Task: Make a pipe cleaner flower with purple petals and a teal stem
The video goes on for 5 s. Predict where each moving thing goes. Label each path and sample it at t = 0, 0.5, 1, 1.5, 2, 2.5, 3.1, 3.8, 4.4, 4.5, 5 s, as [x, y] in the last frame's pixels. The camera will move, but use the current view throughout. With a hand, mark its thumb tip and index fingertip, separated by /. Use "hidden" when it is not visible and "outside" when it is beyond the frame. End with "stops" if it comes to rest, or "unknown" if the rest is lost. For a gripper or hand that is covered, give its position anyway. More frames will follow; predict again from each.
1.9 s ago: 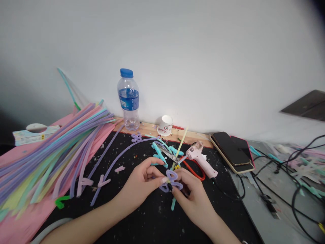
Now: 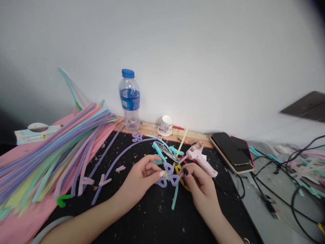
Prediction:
purple pipe cleaner flower with yellow center: [166, 175] [169, 185] [169, 180] [168, 180] [149, 157] [143, 164] [152, 174] [151, 164] stops
purple pipe cleaner petal: [174, 180] [175, 181] [177, 177] [179, 177] [156, 176] [163, 174] [165, 176] [165, 178] [167, 176] [168, 175] [169, 178]
left hand: [165, 172]/[162, 162] [171, 184]/[170, 171] [170, 183]/[167, 169] [169, 181]/[166, 167] [153, 155]/[149, 144] [143, 162]/[150, 149] [153, 165]/[157, 168] [164, 181]/[158, 192] [165, 179]/[163, 190] [165, 179]/[163, 188] [162, 174]/[164, 186]
right hand: [185, 171]/[182, 179] [177, 179]/[179, 186] [177, 177]/[179, 187] [177, 179]/[179, 188] [171, 181]/[167, 175] [172, 179]/[165, 177] [177, 181]/[169, 178] [172, 183]/[167, 180] [174, 183]/[170, 182] [174, 183]/[171, 182] [175, 180]/[171, 183]

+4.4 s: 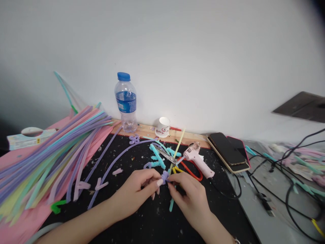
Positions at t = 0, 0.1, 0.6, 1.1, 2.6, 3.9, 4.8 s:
purple pipe cleaner petal: [165, 177] [165, 176] [166, 180] [166, 182] [165, 185] [164, 189] [165, 183]
left hand: [162, 180]/[160, 191] [162, 181]/[161, 190] [159, 176]/[162, 187] [154, 183]/[163, 180] [157, 177]/[156, 187] [161, 181]/[156, 197] [162, 178]/[163, 191]
right hand: [171, 184]/[167, 183] [172, 184]/[168, 183] [172, 181]/[168, 185] [172, 186]/[170, 191] [169, 187]/[171, 196] [168, 191]/[171, 199] [167, 189]/[167, 194]

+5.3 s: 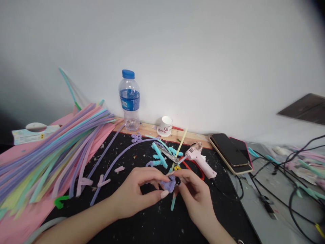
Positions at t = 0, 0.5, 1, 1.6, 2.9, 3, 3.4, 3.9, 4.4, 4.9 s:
left hand: [165, 190]/[171, 183] [166, 189]/[165, 185] [166, 180]/[167, 180] [168, 182]/[167, 184] [170, 186]/[167, 190] [169, 185]/[169, 188] [161, 183]/[171, 182] [162, 188]/[169, 185] [163, 189]/[168, 187] [162, 184]/[165, 189]
right hand: [177, 180]/[172, 177] [172, 183]/[169, 185] [175, 179]/[176, 193] [172, 186]/[173, 195] [173, 184]/[171, 185] [173, 183]/[170, 183] [170, 183]/[173, 182] [170, 181]/[172, 185] [167, 188]/[170, 186] [172, 189]/[172, 187]

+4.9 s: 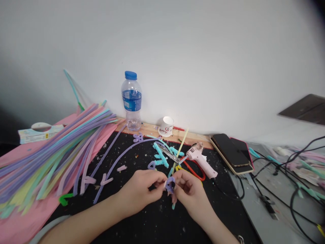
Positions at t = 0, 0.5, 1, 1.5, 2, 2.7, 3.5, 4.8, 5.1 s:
purple pipe cleaner petal: [170, 184] [171, 189] [169, 187] [171, 186] [170, 187] [171, 180] [166, 182] [169, 192] [169, 185]
left hand: [163, 183]/[166, 188] [169, 187]/[166, 191] [160, 186]/[165, 191] [159, 182]/[166, 183] [163, 182]/[170, 183] [160, 176]/[169, 175] [163, 182]/[168, 183] [169, 194]/[169, 185] [163, 182]/[166, 185]
right hand: [173, 188]/[173, 186] [172, 191]/[171, 190] [167, 188]/[171, 189] [170, 190]/[174, 189] [171, 184]/[174, 181] [176, 177]/[179, 177] [172, 185]/[170, 183] [178, 175]/[180, 187] [176, 179]/[176, 181]

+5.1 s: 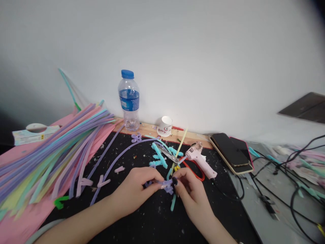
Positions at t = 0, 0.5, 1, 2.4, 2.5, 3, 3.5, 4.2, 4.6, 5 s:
purple pipe cleaner petal: [168, 186] [166, 184] [166, 184] [168, 189] [167, 189] [161, 181] [168, 179] [168, 182] [169, 182] [170, 179]
left hand: [161, 183]/[164, 186] [163, 185]/[165, 191] [165, 182]/[162, 187] [166, 179]/[159, 185] [166, 180]/[159, 187] [159, 166]/[152, 175] [163, 173]/[158, 182] [164, 174]/[157, 182] [164, 173]/[155, 181] [165, 176]/[158, 184]
right hand: [175, 179]/[175, 182] [172, 186]/[166, 183] [170, 185]/[166, 189] [176, 185]/[178, 191] [175, 186]/[177, 191] [169, 200]/[174, 200] [172, 182]/[177, 178] [182, 177]/[183, 169] [183, 175]/[183, 169] [176, 177]/[176, 175]

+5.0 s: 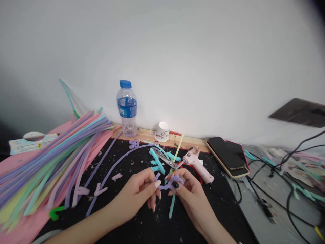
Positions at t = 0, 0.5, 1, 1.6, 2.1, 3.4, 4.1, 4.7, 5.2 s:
purple pipe cleaner petal: [168, 185] [165, 187] [162, 182] [168, 187] [164, 191] [165, 201] [164, 204] [165, 187] [168, 191]
left hand: [163, 182]/[155, 191] [159, 178]/[153, 189] [153, 169]/[148, 181] [158, 189]/[164, 190] [161, 185]/[155, 194] [170, 195]/[163, 202] [170, 192]/[158, 199] [164, 184]/[160, 192] [166, 189]/[166, 191]
right hand: [173, 183]/[173, 180] [168, 188]/[164, 196] [169, 185]/[167, 193] [167, 188]/[169, 195] [170, 185]/[171, 191] [175, 200]/[173, 203] [167, 204]/[172, 203] [164, 196]/[169, 193] [170, 186]/[170, 185]

